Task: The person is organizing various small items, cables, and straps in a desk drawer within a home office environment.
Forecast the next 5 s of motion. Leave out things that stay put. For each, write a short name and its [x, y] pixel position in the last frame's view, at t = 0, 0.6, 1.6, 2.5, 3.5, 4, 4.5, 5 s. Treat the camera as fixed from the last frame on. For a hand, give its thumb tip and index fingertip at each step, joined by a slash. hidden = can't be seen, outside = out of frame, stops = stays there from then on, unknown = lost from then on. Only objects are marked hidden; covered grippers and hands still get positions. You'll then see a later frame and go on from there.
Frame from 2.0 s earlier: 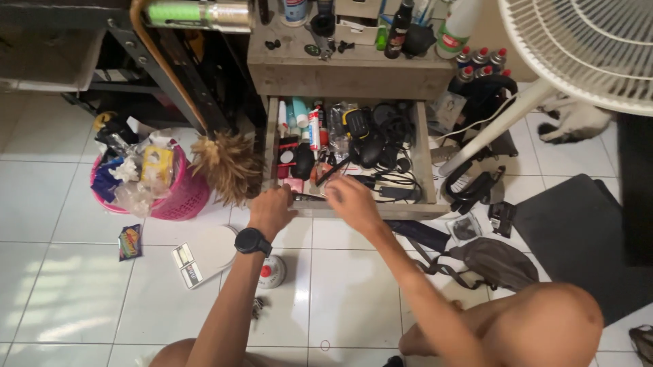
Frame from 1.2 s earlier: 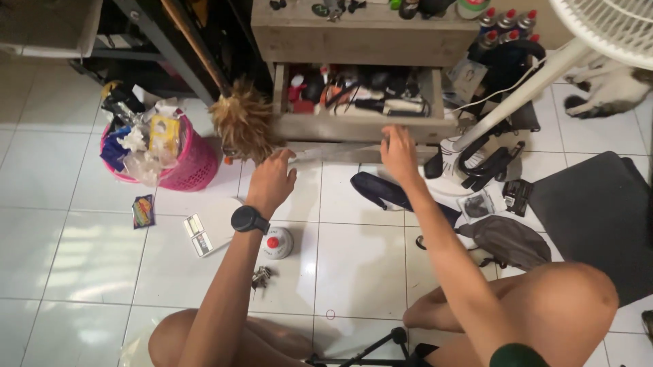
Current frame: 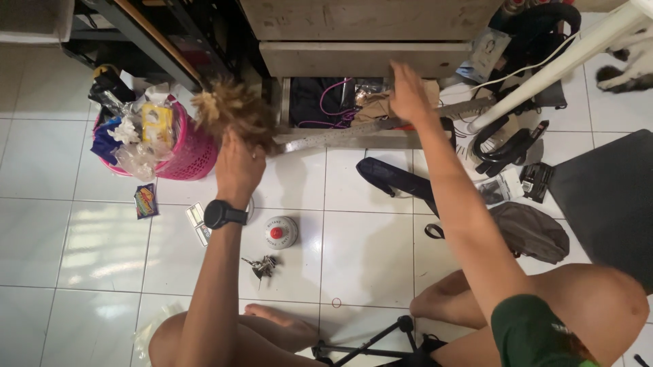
grey wooden drawer of gadgets and cables: [365, 57] [373, 82] stops
grey wooden drawer of pouches and cords: [355, 112] [361, 135] [359, 162] [363, 149] stops
long steel ruler: [386, 124] [382, 142] [395, 183] [402, 237] [412, 257] stops
tan cloth drawstring pouch: [386, 106] [386, 106] [386, 106] [404, 168] [455, 161] [394, 171] [374, 159] [287, 168]
left hand: [257, 149]/[231, 125] [282, 186]/[277, 184] [308, 216]/[303, 213] [351, 246]/[347, 242] [377, 217]/[358, 201] [322, 155]/[318, 154] [265, 161]/[266, 159] [246, 157]/[264, 145]
right hand: [395, 94]/[395, 69] [398, 158]/[403, 147] [408, 207]/[413, 186] [405, 189]/[410, 168] [451, 120]/[439, 123] [473, 174]/[473, 158] [462, 151]/[469, 140] [376, 282]/[375, 268]

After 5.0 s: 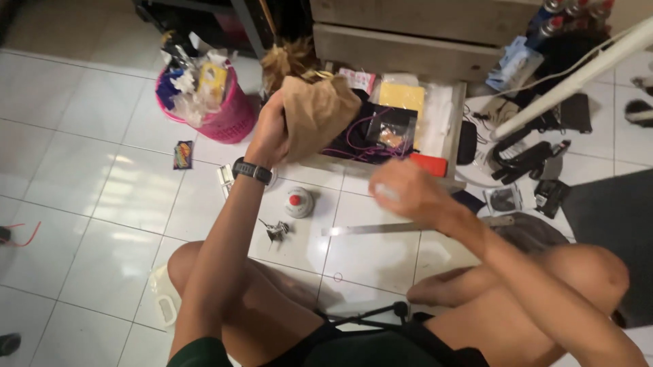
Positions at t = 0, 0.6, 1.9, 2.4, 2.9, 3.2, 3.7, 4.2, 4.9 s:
tan cloth drawstring pouch: [316, 114] [377, 148] [385, 124] [386, 128] [391, 115] [393, 116] [388, 95] [157, 101] outside
left hand: [287, 92]/[303, 86] [333, 106]/[338, 89] [373, 138]/[372, 114] [377, 144]/[379, 118] [379, 135]/[380, 123] [381, 127]/[370, 110] [374, 112]/[368, 93] [169, 118]/[128, 98] outside
right hand: [374, 205]/[375, 192] [392, 146]/[387, 119] [407, 135]/[395, 129] [408, 132]/[401, 122] [396, 128]/[402, 110] [404, 120]/[405, 99] [395, 99]/[396, 78] [176, 91]/[161, 71] outside

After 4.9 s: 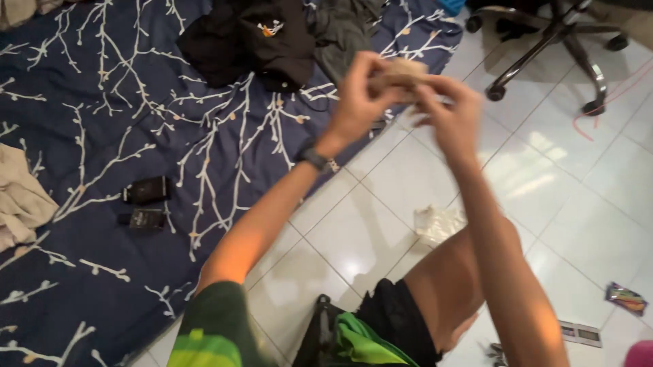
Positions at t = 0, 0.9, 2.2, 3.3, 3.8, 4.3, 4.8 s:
left hand: [404, 90]/[391, 68] [479, 115]/[495, 108] outside outside outside outside outside
right hand: [425, 88]/[424, 80] [497, 129]/[493, 122] outside outside outside outside outside

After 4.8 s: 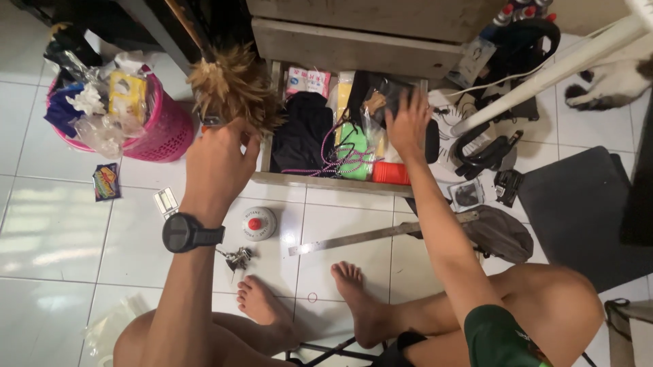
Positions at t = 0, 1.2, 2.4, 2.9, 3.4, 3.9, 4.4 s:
black cloth bag: [302, 133] [302, 133] [302, 133] [301, 134] [283, 140] [323, 214] [309, 183]
left hand: [253, 137]/[251, 138] [260, 139]/[256, 138] [260, 140]/[259, 138] [256, 142]/[253, 141] [225, 143]/[249, 138] [278, 219]/[287, 195] [266, 197]/[258, 170]
right hand: [389, 112]/[403, 95] [366, 132]/[375, 105] [301, 159]/[302, 103] [316, 111]/[317, 95] [313, 142]/[303, 125] [377, 192]/[385, 150] [360, 154]/[349, 148]

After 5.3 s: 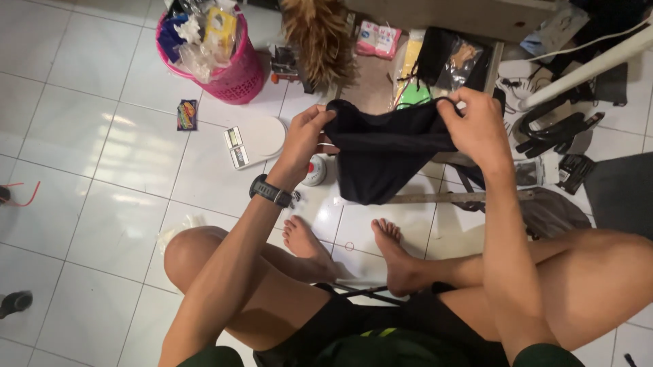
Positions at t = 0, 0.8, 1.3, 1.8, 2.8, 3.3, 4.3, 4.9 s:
black cloth bag: [386, 145] [371, 169] [370, 177] [369, 185] [374, 170] [367, 177] [366, 172] [362, 169]
left hand: [329, 113]/[332, 119] [342, 165]/[337, 159] [335, 174]/[329, 173] [340, 175]/[335, 167] [339, 175]/[335, 168] [329, 160]/[323, 155] [334, 178]/[318, 169] [329, 178]/[324, 153]
right hand: [442, 102]/[448, 106] [355, 185]/[350, 183] [387, 190]/[386, 181] [392, 202]/[387, 198] [375, 170]/[384, 160] [356, 186]/[355, 171] [362, 200]/[355, 177] [370, 176]/[375, 164]

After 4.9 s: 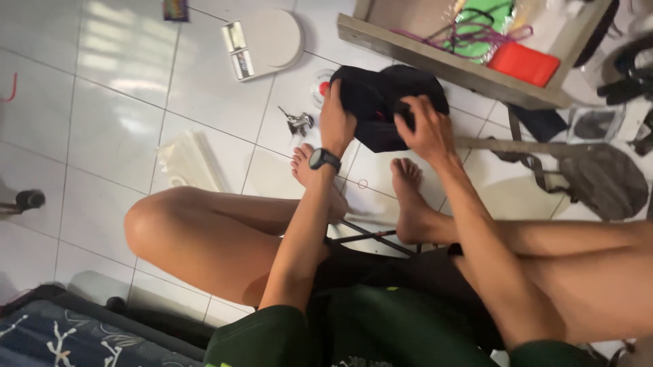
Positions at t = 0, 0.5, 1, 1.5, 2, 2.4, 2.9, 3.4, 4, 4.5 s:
black cloth bag: [388, 105] [399, 117] [339, 108] [397, 114] [369, 131] outside outside outside outside outside
purple cord: [471, 41] [471, 41] [471, 41] [471, 41] [471, 41] [471, 41] [471, 41] [471, 41] [471, 41] [436, 2]
left hand: [345, 115]/[340, 81] [370, 104]/[388, 58] [297, 94]/[284, 70] [344, 79]/[356, 78] [340, 62]/[355, 60] outside outside outside outside [378, 6]/outside
right hand: [398, 115]/[406, 99] [440, 117]/[452, 90] [382, 56]/[386, 53] [414, 102]/[410, 99] [389, 143]/[409, 134] outside outside outside outside [450, 11]/[448, 2]

